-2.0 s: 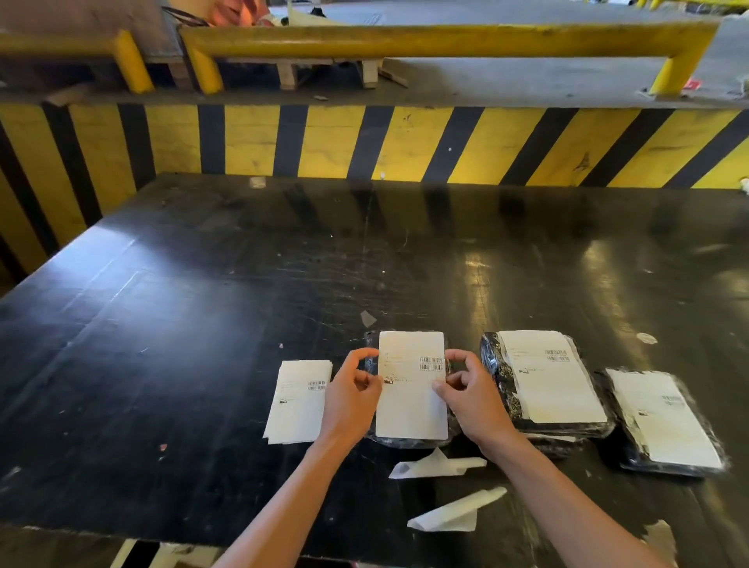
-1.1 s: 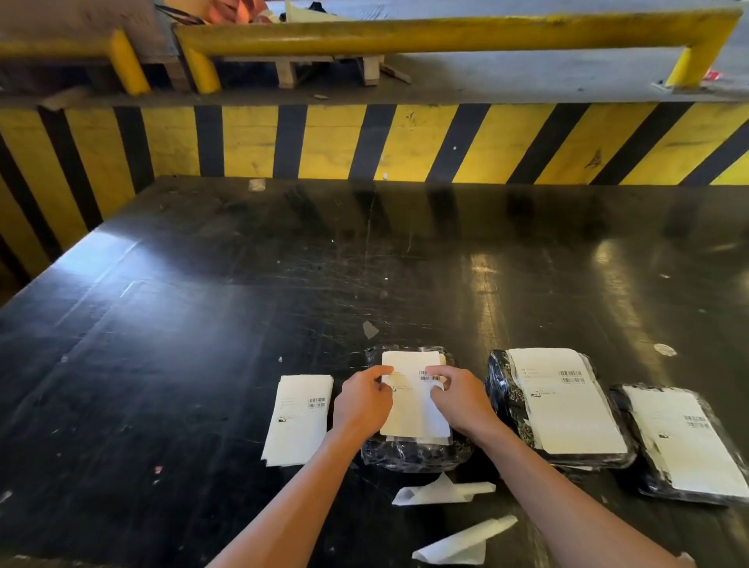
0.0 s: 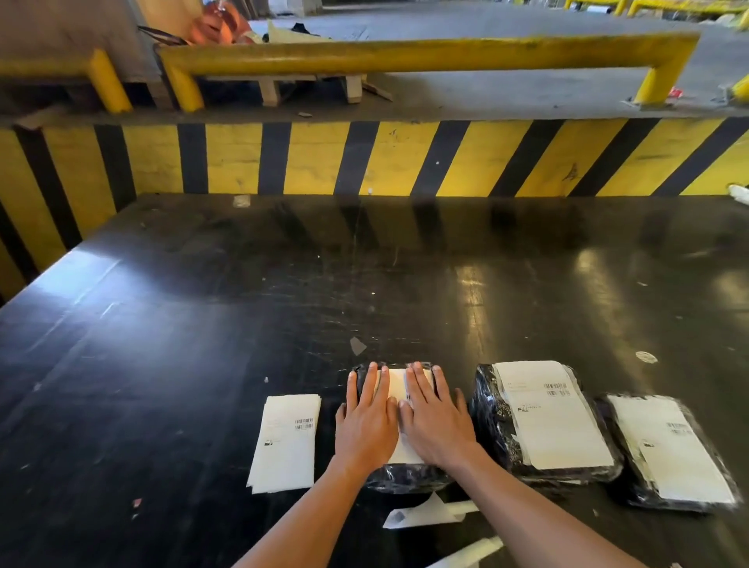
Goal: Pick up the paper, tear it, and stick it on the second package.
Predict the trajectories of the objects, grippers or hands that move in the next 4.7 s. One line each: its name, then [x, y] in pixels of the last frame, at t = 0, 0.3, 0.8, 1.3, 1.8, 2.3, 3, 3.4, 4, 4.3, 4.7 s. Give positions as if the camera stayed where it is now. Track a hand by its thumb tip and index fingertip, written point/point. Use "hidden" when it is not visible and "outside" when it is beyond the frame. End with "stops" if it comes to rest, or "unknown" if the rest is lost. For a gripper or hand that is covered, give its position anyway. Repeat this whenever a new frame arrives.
left hand: [394, 397]/[383, 366] [394, 396]/[383, 365] [393, 394]/[385, 364] [388, 481]/[395, 436] [385, 406]/[377, 374] [385, 409]/[376, 375] [389, 411]/[382, 375] [393, 462]/[390, 419] [371, 490]/[375, 447] [385, 408]/[370, 371] [392, 405]/[368, 367]
right hand: [403, 397]/[411, 364] [416, 441]/[426, 400] [425, 440]/[417, 410] [421, 443]/[423, 404] [403, 411]/[404, 378] [407, 448]/[410, 406] [429, 491]/[418, 447] [429, 479]/[429, 429] [428, 479]/[426, 428] [426, 417]/[426, 384] [423, 408]/[432, 375]

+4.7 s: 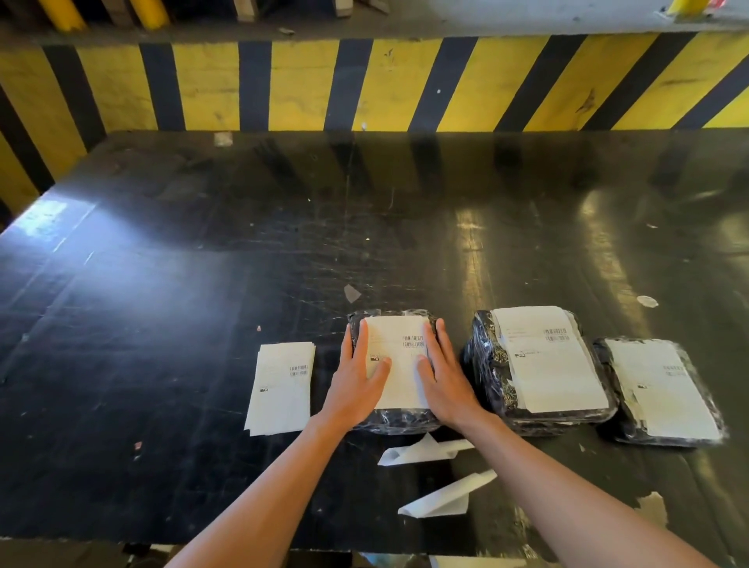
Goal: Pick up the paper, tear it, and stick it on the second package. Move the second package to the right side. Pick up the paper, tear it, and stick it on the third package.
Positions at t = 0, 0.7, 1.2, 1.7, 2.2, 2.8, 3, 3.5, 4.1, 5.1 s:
white shipping label: [397, 361] [390, 360] [394, 361] [391, 339] [405, 309] [677, 318] [698, 352] [673, 369] stops
black plastic-wrapped package: [396, 367] [390, 366] [393, 368] [389, 346] [401, 317] [663, 327] [683, 359] [658, 377] [665, 375] [665, 375]
left hand: [386, 353]/[361, 315] [377, 353]/[349, 317] [379, 352]/[360, 317] [374, 336]/[362, 300] [390, 308]/[381, 270] [661, 313]/[641, 271] [690, 348]/[665, 309] [668, 370]/[642, 333] [649, 305]/[652, 289] [275, 400]/[249, 378]
right hand: [418, 355]/[428, 322] [402, 351]/[419, 317] [407, 355]/[427, 323] [403, 332]/[416, 305] [420, 304]/[434, 275] [706, 314]/[709, 282] [728, 348]/[725, 319] [697, 368]/[694, 338] [648, 313]/[640, 284] [376, 392]/[380, 357]

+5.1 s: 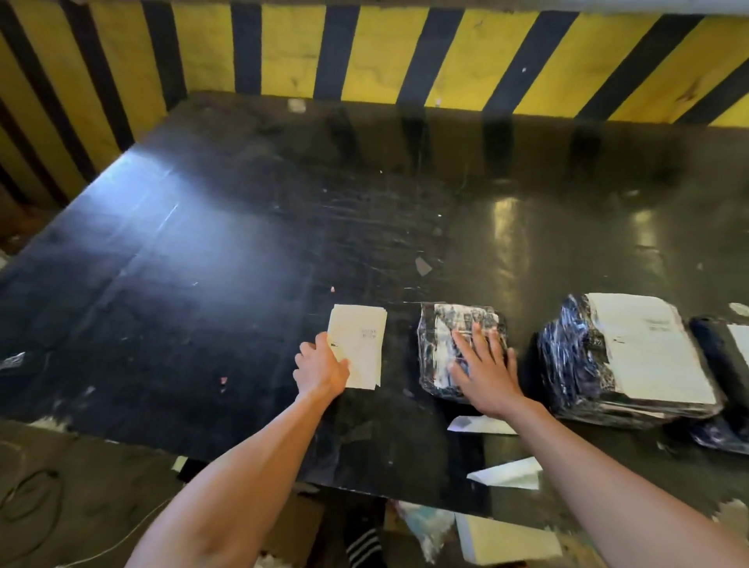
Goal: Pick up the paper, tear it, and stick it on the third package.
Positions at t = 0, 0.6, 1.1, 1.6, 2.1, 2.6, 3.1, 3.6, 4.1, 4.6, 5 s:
white shipping label: [356, 345] [353, 305] [465, 303] [494, 318] [500, 303] [505, 304] [507, 297] [511, 295] [505, 301] [512, 304] [529, 310]
left hand: [348, 357]/[324, 334] [330, 322]/[326, 308] [434, 305]/[430, 279] [508, 295]/[510, 287] [519, 291]/[520, 280] [536, 291]/[531, 283] [538, 294]/[535, 285] [537, 291]/[533, 283] [542, 294]/[539, 288] stops
right hand: [450, 361]/[455, 329] [451, 360]/[453, 329] [506, 289]/[510, 298] [536, 287]/[521, 287] [537, 281]/[526, 283] [546, 281]/[532, 287] [549, 286]/[536, 288] [549, 282]/[534, 287] [550, 287]/[535, 291] [555, 290]/[541, 294] [551, 293]/[536, 298]

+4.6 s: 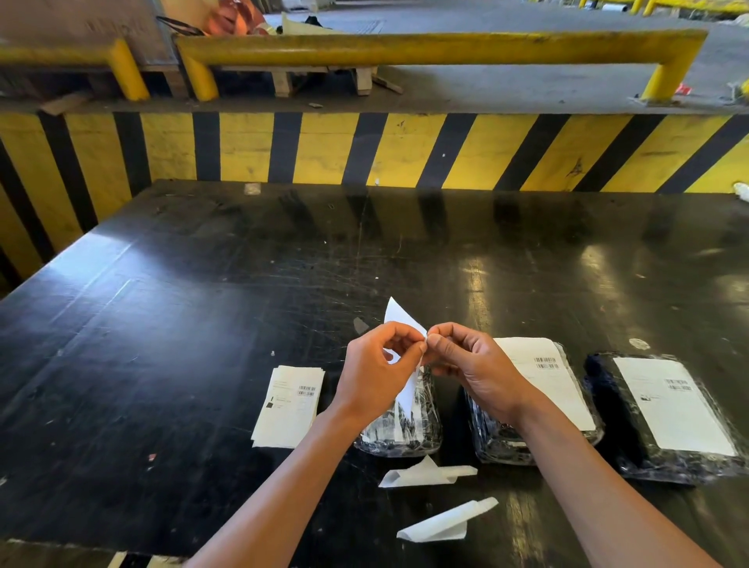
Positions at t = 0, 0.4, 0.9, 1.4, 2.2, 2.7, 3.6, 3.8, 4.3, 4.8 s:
white shipping label: [404, 353] [418, 356] [404, 378] [402, 353] [306, 377] [340, 379] [389, 377] [395, 382] [398, 380] [389, 396]
curled white backing paper: hidden hidden hidden [430, 368] [453, 343] [400, 492] [417, 504] stops
left hand: [422, 343]/[422, 338] [421, 338]/[420, 340] [409, 342]/[419, 352] [375, 358]/[389, 365] [276, 357]/[286, 357] [311, 357]/[321, 359] [379, 364]/[385, 369] [347, 344]/[364, 358] [373, 387]/[372, 377] [362, 390]/[362, 360]
right hand: [429, 337]/[421, 341] [426, 339]/[418, 345] [430, 345]/[420, 352] [448, 353]/[445, 354] [482, 343]/[480, 351] [413, 477]/[411, 477] [402, 413]/[404, 387] [420, 398]/[422, 373] [418, 390]/[418, 367] [421, 396]/[406, 370]

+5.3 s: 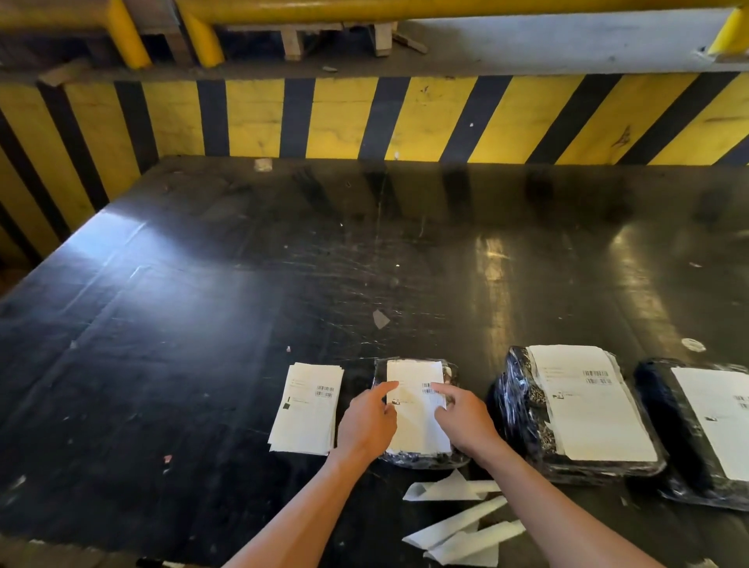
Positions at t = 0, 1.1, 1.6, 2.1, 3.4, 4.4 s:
black wrapped package with white label residue: [419, 412] [419, 412] [419, 412] [419, 412] [413, 413] [427, 378]
white shipping label: [418, 405] [417, 406] [418, 408] [420, 407] [415, 409] [430, 371]
left hand: [389, 399]/[393, 373] [416, 397]/[407, 360] [414, 403]/[404, 368] [414, 402]/[416, 369] [407, 403]/[399, 367] [418, 365]/[412, 329]
right hand: [444, 408]/[432, 382] [420, 389]/[425, 357] [438, 459]/[435, 420] [433, 429]/[434, 393] [431, 404]/[433, 372] [442, 362]/[447, 333]

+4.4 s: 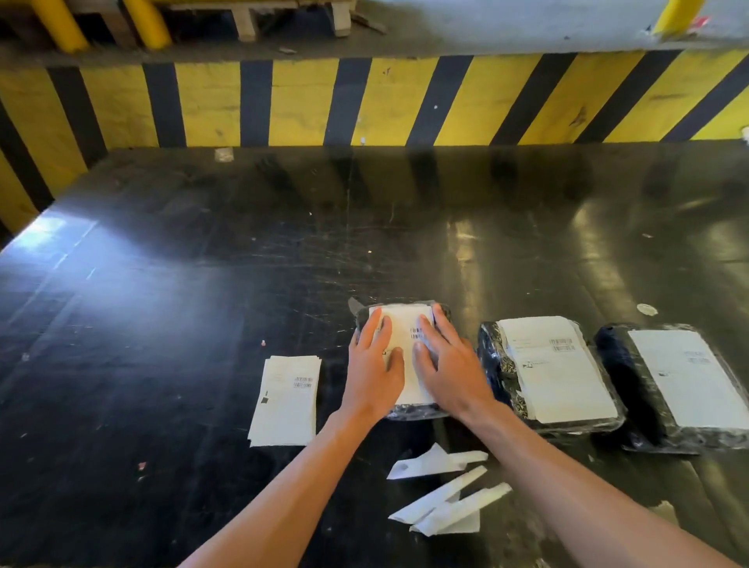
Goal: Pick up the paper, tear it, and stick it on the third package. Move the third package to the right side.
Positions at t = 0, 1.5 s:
black wrapped package with white label residue: [404, 360] [703, 374]
white shipping label: [406, 353] [702, 367]
left hand: [394, 348]/[386, 313] [703, 359]/[675, 325]
right hand: [417, 342]/[421, 314] [722, 356]/[705, 329]

